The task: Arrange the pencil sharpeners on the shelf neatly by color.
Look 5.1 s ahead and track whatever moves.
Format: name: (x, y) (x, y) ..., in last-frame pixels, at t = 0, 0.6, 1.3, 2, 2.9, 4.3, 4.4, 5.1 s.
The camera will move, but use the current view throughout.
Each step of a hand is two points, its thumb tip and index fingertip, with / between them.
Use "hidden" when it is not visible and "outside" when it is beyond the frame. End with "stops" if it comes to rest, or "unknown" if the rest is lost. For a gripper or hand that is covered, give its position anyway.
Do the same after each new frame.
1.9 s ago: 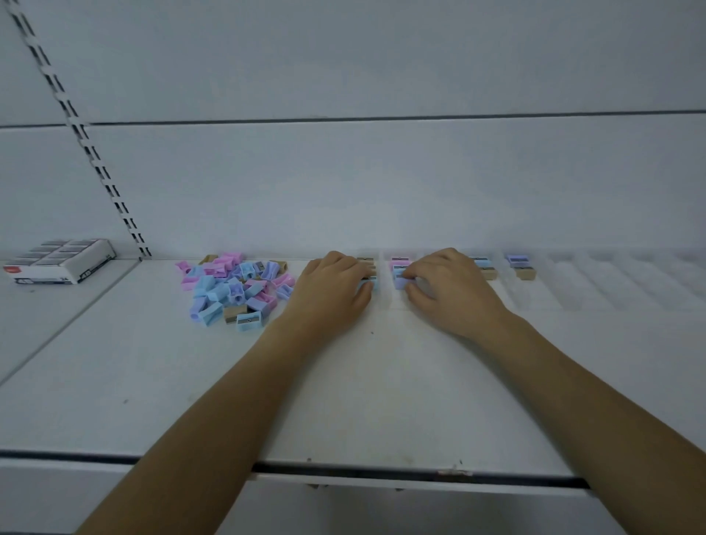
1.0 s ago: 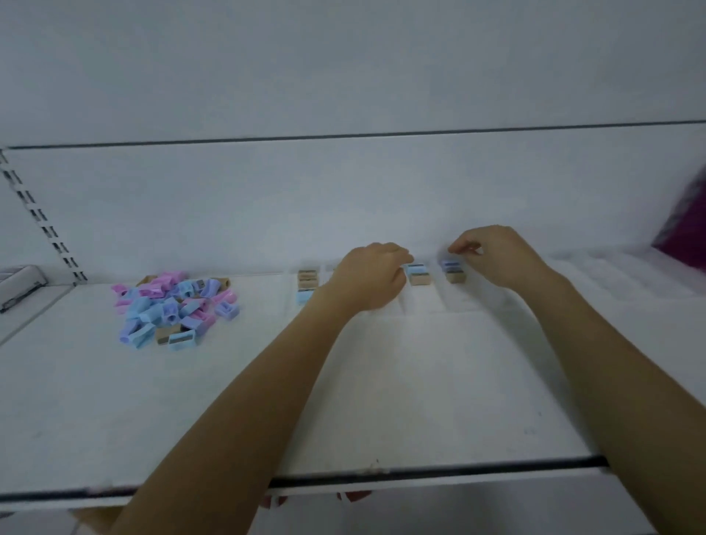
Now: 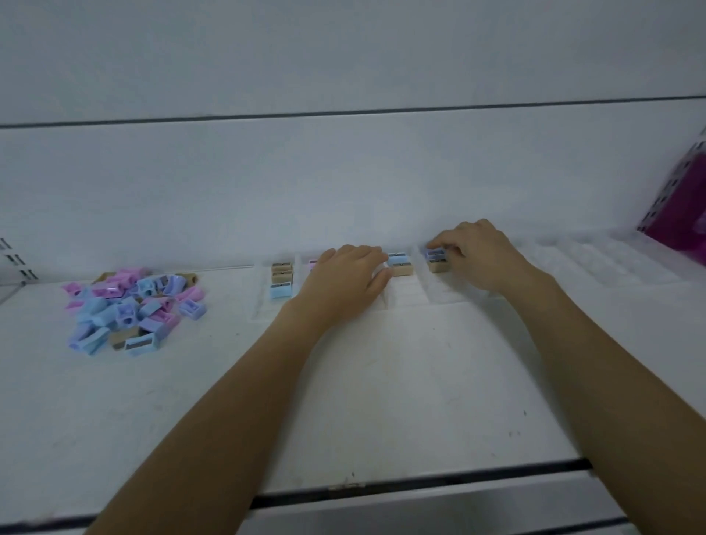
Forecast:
pink pencil sharpener: hidden hidden hidden (62, 300) (53, 319) (296, 292) (306, 278) (364, 273)
blue pencil sharpener: hidden hidden hidden (83, 312) (90, 328) (440, 351) (443, 334) (402, 273)
left hand: (386, 266)/(385, 254) (388, 265)/(386, 250) (130, 260)/(146, 247) (55, 304)/(87, 286) (75, 320)/(74, 308) (311, 288)/(316, 276) (330, 272)/(332, 259) (372, 269)/(362, 261)
right hand: (452, 242)/(426, 243) (449, 240)/(424, 246) (227, 286)/(205, 272) (60, 319)/(92, 296) (73, 336)/(110, 313) (435, 354)/(425, 330) (437, 335)/(436, 329) (406, 275)/(405, 271)

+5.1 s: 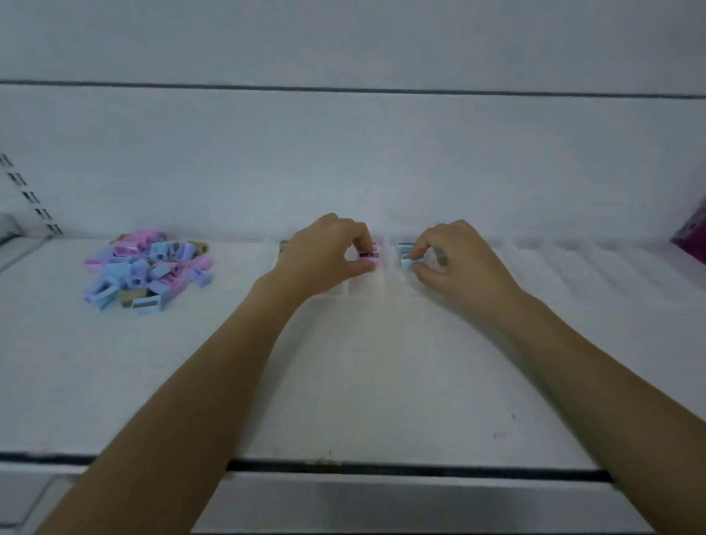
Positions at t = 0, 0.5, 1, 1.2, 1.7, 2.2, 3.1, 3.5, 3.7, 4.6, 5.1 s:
purple pencil sharpener: (444, 248) (444, 248) (444, 248) (444, 248) (444, 248) (447, 248) (440, 247) (457, 219) (453, 230) (443, 248) (443, 247)
left hand: (379, 256)/(370, 246) (371, 252)/(370, 253) (359, 243)/(365, 243) (374, 241)/(374, 237) (410, 270)/(404, 261) stops
right hand: (413, 265)/(413, 260) (418, 263)/(410, 262) (457, 218)/(445, 211) (456, 237)/(446, 234) (457, 233)/(427, 235) (461, 236)/(440, 245) (438, 243)/(444, 246) (456, 225)/(442, 216) (455, 234)/(450, 231) (466, 245)/(443, 251) (446, 258)/(443, 257)

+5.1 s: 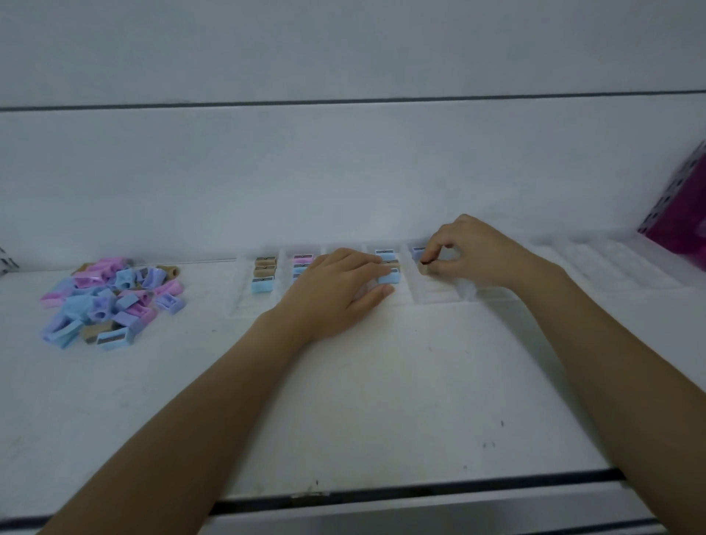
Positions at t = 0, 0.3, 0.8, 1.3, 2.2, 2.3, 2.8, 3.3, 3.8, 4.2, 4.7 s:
pink pencil sharpener: hidden hidden hidden hidden hidden hidden hidden hidden (54, 298) (24, 276) outside
purple pencil sharpener: hidden hidden hidden hidden hidden hidden hidden hidden (81, 303) (31, 302) (41, 352)
left hand: (388, 283)/(386, 270) (387, 283)/(386, 269) (388, 281)/(387, 264) (338, 273)/(344, 256) (341, 271)/(344, 275) (344, 275)/(346, 280) (285, 236)/(289, 239) (45, 263)/(72, 254) (42, 308)/(69, 277) (8, 272)/(43, 256) outside
right hand: (424, 263)/(421, 263) (422, 255)/(420, 256) (434, 245)/(421, 247) (401, 278)/(385, 269) (401, 271)/(385, 270) (400, 272)/(384, 272) (401, 259)/(382, 248) (167, 277)/(144, 261) (95, 298)/(116, 290) (69, 305)/(63, 265) (71, 353)/(78, 303)

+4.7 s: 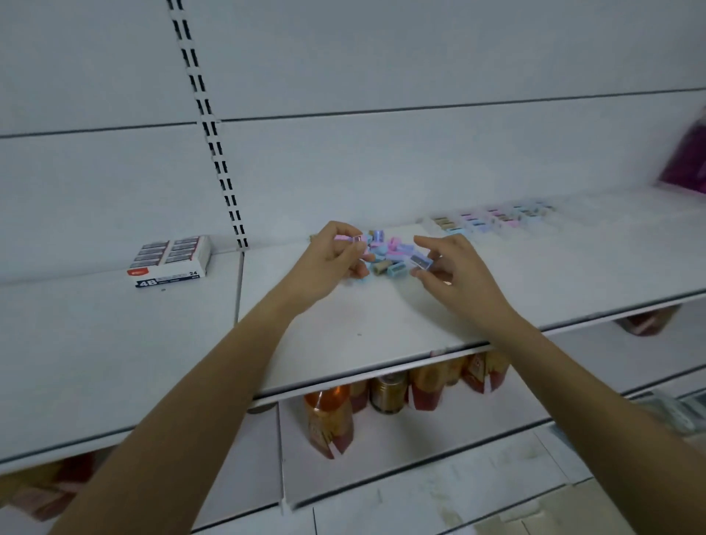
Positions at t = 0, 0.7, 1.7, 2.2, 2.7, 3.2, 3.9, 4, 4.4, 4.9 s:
pink pencil sharpener: (347, 238) (581, 258) (530, 188) (511, 200) (518, 207) (516, 196) (466, 240) stops
purple pencil sharpener: (421, 260) (627, 286) (618, 184) (579, 182) (556, 218) (559, 216) stops
left hand: (362, 241)/(362, 240) (594, 266)/(601, 252) (538, 183)/(528, 179) (515, 201)/(510, 194) (525, 205)/(516, 202) (521, 195)/(514, 187) (468, 234)/(459, 234) (468, 233)/(459, 234) (463, 226)/(456, 230) (464, 226)/(453, 225)
right hand: (417, 267)/(412, 236) (607, 297)/(606, 263) (592, 185)/(620, 183) (571, 185)/(579, 181) (557, 217)/(561, 218) (561, 202)/(559, 203) (522, 233)/(504, 239) stops

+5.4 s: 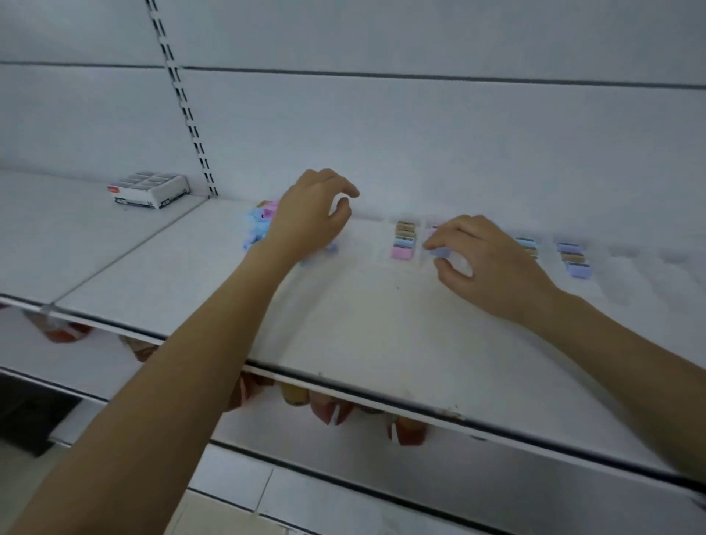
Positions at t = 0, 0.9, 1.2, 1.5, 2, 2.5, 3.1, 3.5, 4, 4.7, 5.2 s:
blue pencil sharpener: hidden (251, 221) (240, 219) (246, 214) (234, 195) (214, 190) (313, 216) (407, 230) (444, 240) (445, 261) (442, 259)
pink pencil sharpener: hidden hidden (262, 210) (253, 207) (250, 207) (244, 224) (395, 274) (475, 265) (499, 239) (478, 264) (478, 264)
left hand: (344, 194)/(353, 189) (245, 222)/(258, 202) (240, 219)/(246, 210) (248, 219)/(257, 195) (238, 202)/(236, 185) (222, 202)/(215, 182) (327, 224)/(322, 211) (416, 240)/(405, 219) (455, 245)/(450, 235) (443, 239)/(444, 245) (424, 238)/(423, 251)
right hand: (438, 254)/(427, 246) (248, 222)/(255, 207) (263, 215)/(264, 210) (262, 217)/(261, 212) (256, 222)/(265, 183) (251, 228)/(251, 226) (386, 281)/(394, 268) (474, 272)/(474, 254) (498, 244)/(496, 233) (495, 269)/(487, 265) (491, 258)/(487, 259)

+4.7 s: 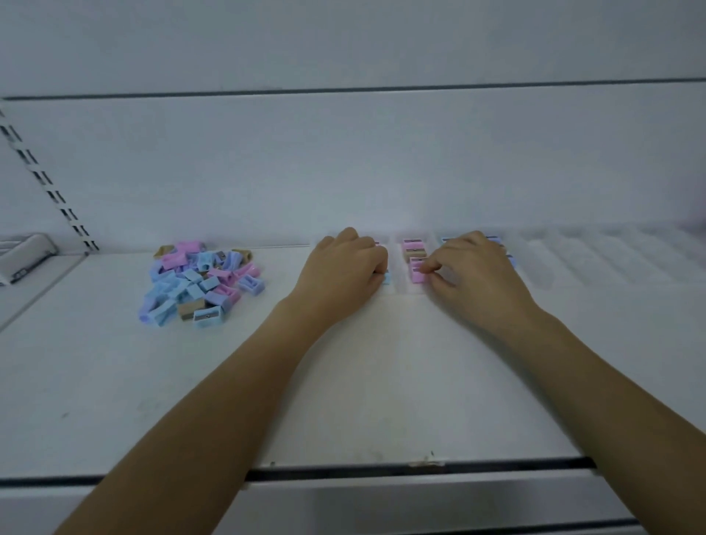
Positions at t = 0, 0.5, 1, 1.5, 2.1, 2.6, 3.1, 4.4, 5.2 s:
brown pencil sharpener: (164, 252) (164, 252) (164, 252) (164, 252) (164, 252) (164, 252) (164, 252) (112, 229) (187, 286)
pink pencil sharpener: (174, 259) (174, 259) (174, 259) (174, 259) (174, 259) (174, 259) (174, 259) (174, 238) (258, 329)
left hand: (379, 257)/(381, 261) (361, 260)/(361, 271) (374, 251)/(383, 260) (366, 252)/(377, 258) (213, 230)/(230, 219) (31, 289)/(51, 273) (94, 268)/(125, 247) (104, 217)/(106, 217) (195, 305)/(188, 273)
right hand: (435, 276)/(427, 273) (430, 267)/(425, 266) (430, 270)/(424, 274) (439, 267)/(423, 263) (349, 254)/(330, 248) (164, 277)/(157, 262) (164, 255)/(162, 241) (165, 245)/(164, 226) (220, 343)/(250, 308)

